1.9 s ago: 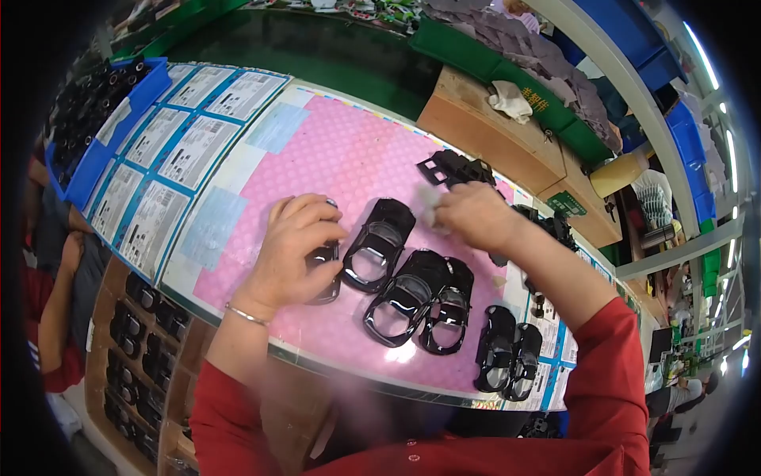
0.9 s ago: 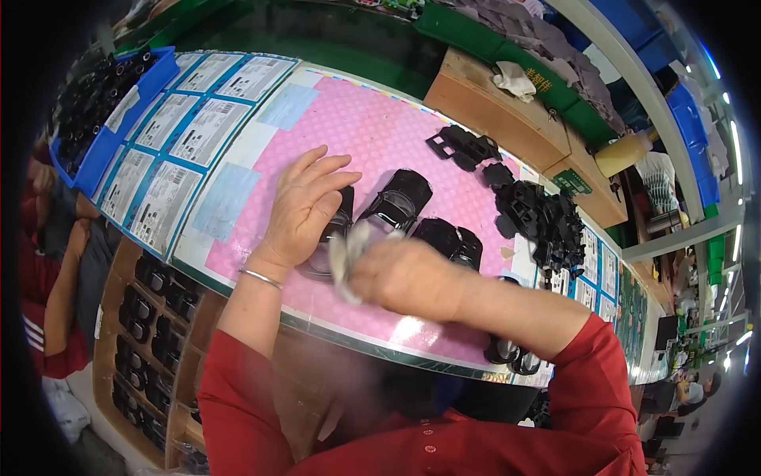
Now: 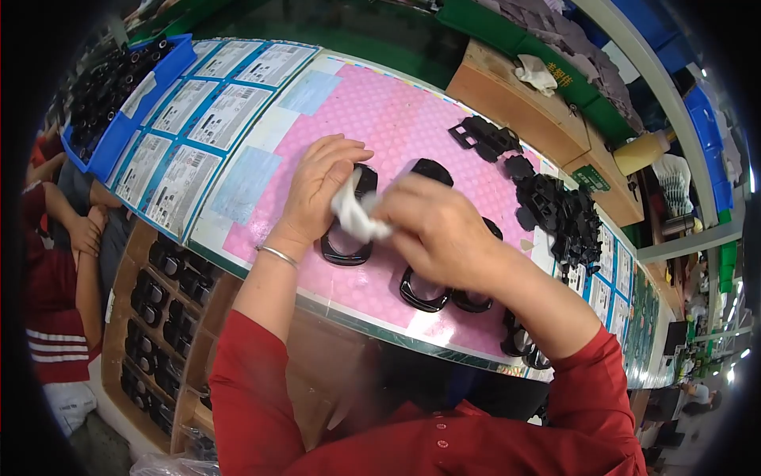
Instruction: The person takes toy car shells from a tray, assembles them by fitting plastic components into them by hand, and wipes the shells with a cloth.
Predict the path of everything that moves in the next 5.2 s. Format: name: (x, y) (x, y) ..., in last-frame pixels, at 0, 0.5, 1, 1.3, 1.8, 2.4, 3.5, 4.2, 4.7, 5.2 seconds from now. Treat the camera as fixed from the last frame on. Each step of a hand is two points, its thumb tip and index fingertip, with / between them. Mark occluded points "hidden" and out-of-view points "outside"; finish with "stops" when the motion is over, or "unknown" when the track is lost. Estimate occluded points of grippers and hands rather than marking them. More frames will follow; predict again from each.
white cloth: (354, 212) (385, 326) (434, 210) (424, 287) (469, 218) (548, 274) (558, 287) (556, 377) (562, 366) (560, 373)
black toy car shell: (426, 283) (426, 283) (447, 281) (461, 251) (429, 287) (429, 269) stops
left hand: (352, 164)/(367, 157) (360, 184)/(370, 168) (442, 314)/(430, 281) (436, 309)/(423, 283) (427, 334)/(424, 307) (479, 352)/(494, 330) (531, 380)/(543, 377) (479, 412)/(476, 414) (225, 437)/(221, 430) (231, 437)/(226, 431)
right hand: (389, 240)/(374, 225) (430, 328)/(416, 323) (449, 254)/(444, 242) (443, 342)/(436, 331) (489, 257)/(484, 246) (556, 317)/(556, 308) (571, 311)/(573, 303) (560, 393)/(559, 387) (573, 357)/(571, 345) (573, 357)/(569, 348)

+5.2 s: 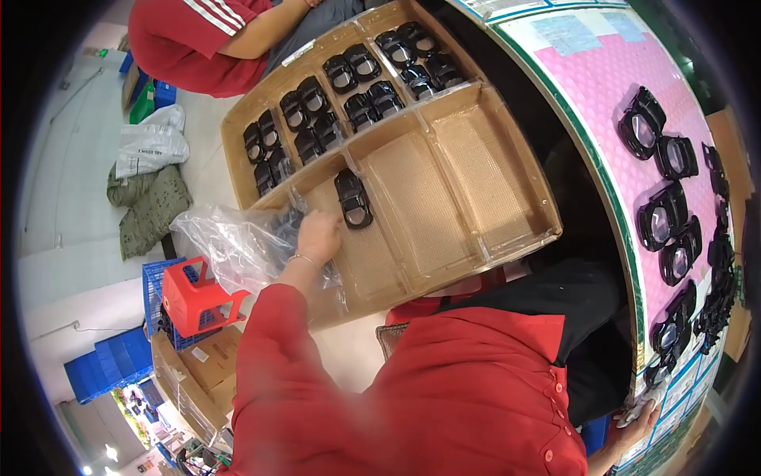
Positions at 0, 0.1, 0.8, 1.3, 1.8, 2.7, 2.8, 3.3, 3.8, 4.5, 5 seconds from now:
white cloth: (636, 407) (635, 407) (644, 411) (588, 294) (549, 361) (635, 293) (637, 300) (701, 314) hidden hidden hidden
black toy car shell: (681, 250) (681, 250) (681, 250) (681, 250) (681, 250) (686, 258) (686, 267) (687, 284) stops
black toy car shell: (353, 199) (353, 198) (398, 212) (589, 338) (621, 321) (683, 156) (684, 169) (704, 147) (652, 94) (693, 242) (680, 299)
left hand: (337, 230)/(336, 222) (354, 222)/(345, 215) (420, 237)/(384, 204) (579, 377)/(617, 325) (614, 373)/(644, 315) (705, 186)/(702, 168) (705, 199)/(704, 180) (725, 179)/(718, 155) (678, 95)/(679, 101) (718, 241)/(714, 261) (701, 309)/(694, 312)
right hand: (653, 402)/(652, 394) (654, 402)/(652, 395) (655, 418)/(661, 405) (616, 356)/(626, 357) (608, 344)/(614, 334) (670, 316)/(673, 309) (671, 322)/(673, 315) (725, 340)/(725, 333) unknown

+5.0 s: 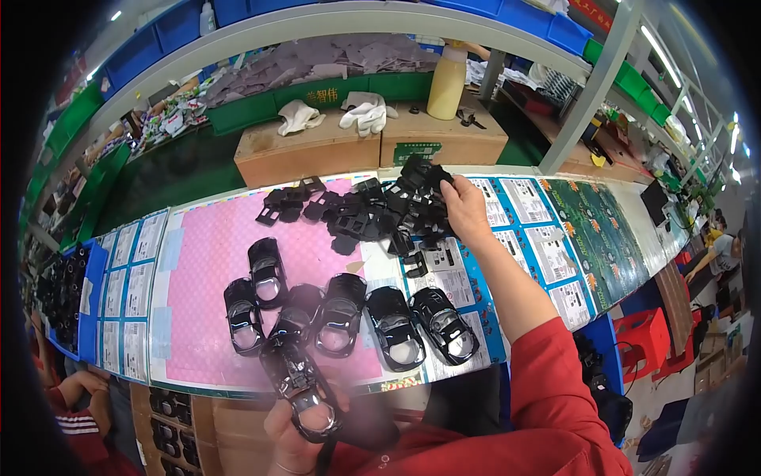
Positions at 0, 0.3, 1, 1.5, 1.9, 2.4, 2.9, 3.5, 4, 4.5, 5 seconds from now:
black toy car shell: (300, 387) (306, 388) (326, 408) (337, 416) (351, 413) (343, 416) (344, 418) (345, 413) (343, 422) (349, 425) (365, 428)
black plastic interior panel: (438, 184) (408, 273) (349, 421) (383, 428) (364, 446) (354, 430) (353, 429) (355, 427) (352, 434) (357, 436) (372, 438)
left hand: (278, 398)/(318, 366) (273, 393)/(319, 362) (311, 425)/(332, 381) (305, 424)/(349, 390) (306, 405)/(346, 377) (294, 418)/(341, 390) (294, 419)/(352, 393) (292, 410)/(348, 389) (339, 429)/(336, 392) (359, 435)/(335, 396) (369, 431)/(356, 395)
right hand: (439, 186)/(436, 185) (415, 285)/(411, 277) (372, 427)/(379, 412) (396, 417)/(391, 412) (371, 437)/(358, 434) (383, 431)/(382, 427) (387, 432)/(373, 428) (383, 434)/(385, 429) (373, 435)/(371, 424) (374, 429)/(380, 409) (372, 422)/(389, 416)

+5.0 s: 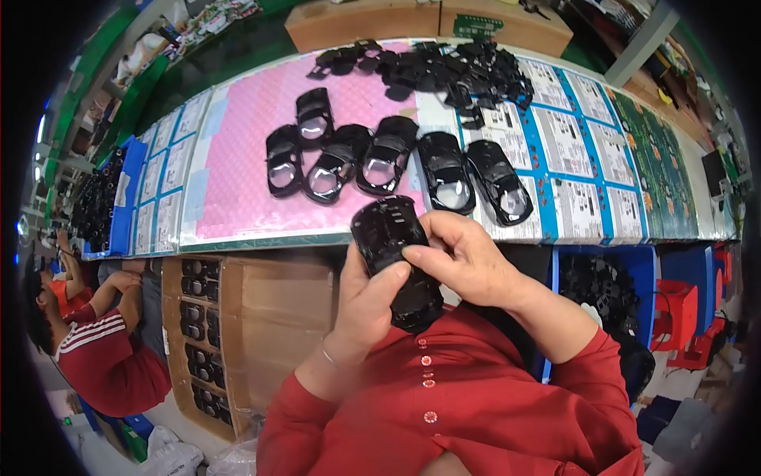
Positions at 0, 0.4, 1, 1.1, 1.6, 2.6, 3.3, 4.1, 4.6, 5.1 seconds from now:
black toy car shell: (397, 264) (406, 255) (413, 246) (410, 239) (382, 226) (356, 209) (375, 221) (396, 235) (385, 228) (375, 224)
black plastic interior panel: (403, 280) (410, 271) (416, 263) (414, 256) (388, 235) (368, 224) (385, 237) (403, 254) (394, 254) (385, 245)
small black plastic insert: hidden hidden hidden hidden hidden (469, 112) (441, 199) (410, 215) (384, 212) (377, 215)
left hand: (401, 267)/(393, 221) (413, 269)/(402, 221) (420, 259)/(410, 210) (419, 253)/(410, 204) (393, 237)/(377, 198) (330, 210)/(349, 185) (340, 221)/(363, 191) (398, 266)/(397, 205) (386, 265)/(387, 195) (384, 234)/(369, 195)
right hand: (407, 256)/(427, 256) (416, 240)/(442, 249) (421, 232)/(443, 237) (425, 233)/(442, 233) (419, 299)/(408, 274) (472, 121)/(479, 108) (460, 195)/(453, 180) (424, 227)/(415, 195) (410, 266)/(371, 223) (406, 228)/(403, 190)

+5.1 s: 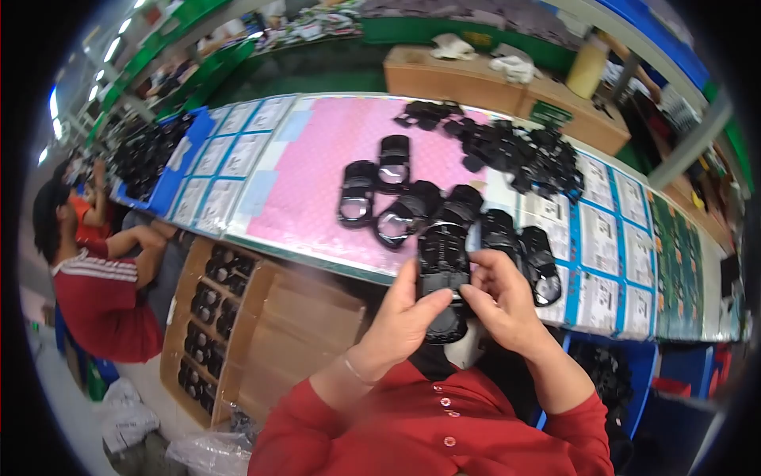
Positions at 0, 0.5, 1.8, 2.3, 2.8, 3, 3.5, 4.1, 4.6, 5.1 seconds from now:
black toy car shell: (357, 194) (357, 194) (355, 221) (386, 254) (390, 254) (400, 256) (423, 265) (442, 292) (435, 287) (434, 285)
black toy car shell: (442, 281) (284, 192) (246, 191) stops
black plastic interior panel: (444, 300) (284, 206) hidden hidden hidden hidden hidden hidden hidden hidden
black plastic interior panel: hidden hidden hidden (531, 183) (528, 195) (532, 200) (457, 274) (460, 312) (440, 304) (440, 303)
left hand: (447, 291)/(441, 254) (280, 184)/(270, 174) (326, 216)/(363, 211) (371, 254)/(406, 243) (376, 253)/(408, 244) (381, 251)/(419, 240) (394, 258)/(438, 246) (403, 269)/(458, 275) (395, 270)/(452, 269) (394, 273)/(448, 265)
right hand: (463, 291)/(468, 258) (449, 307)/(449, 297) (456, 311)/(454, 304) (532, 198)/(537, 181) (544, 197)/(544, 183) (549, 205)/(549, 194) (472, 296)/(467, 287) (490, 295)/(488, 296) (471, 307)/(468, 293) (454, 317)/(461, 311)

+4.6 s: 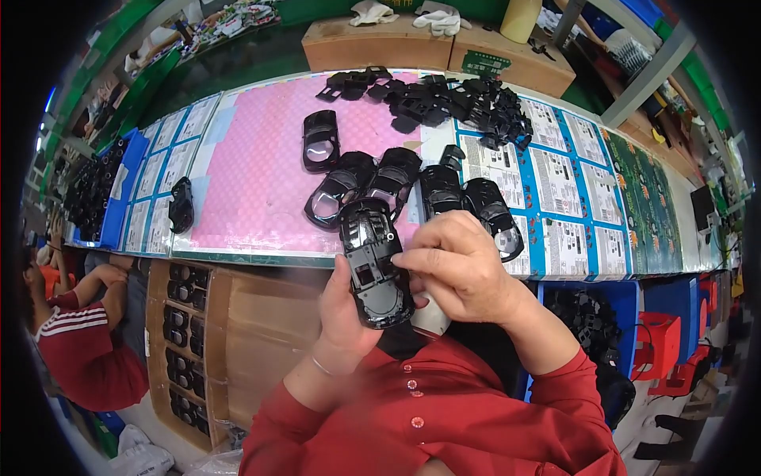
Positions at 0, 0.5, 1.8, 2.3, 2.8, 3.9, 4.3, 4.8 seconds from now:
black toy car shell: (375, 263) (374, 260) (384, 259) (367, 250) (367, 255) (373, 271) (379, 260) (397, 281)
black plastic interior panel: (379, 281) (382, 280) (389, 277) (370, 267) (372, 272) (377, 289) (380, 269) (401, 301)
small black plastic insert: hidden hidden hidden (492, 143) (522, 143) (544, 183) (547, 193) (565, 207)
left hand: (326, 253)/(388, 240) (323, 256)/(384, 236) (389, 265)/(389, 236) (371, 260)/(371, 231) (371, 264)/(372, 237) (371, 272)/(376, 248) (378, 276)/(394, 262) (406, 293)/(406, 265)
right hand: (417, 278)/(408, 263) (401, 292)/(407, 284) (442, 209)/(444, 210) (493, 155)/(495, 137) (523, 150)/(522, 141) (543, 187)/(545, 178) (549, 198)/(547, 187) (555, 212)/(561, 198)

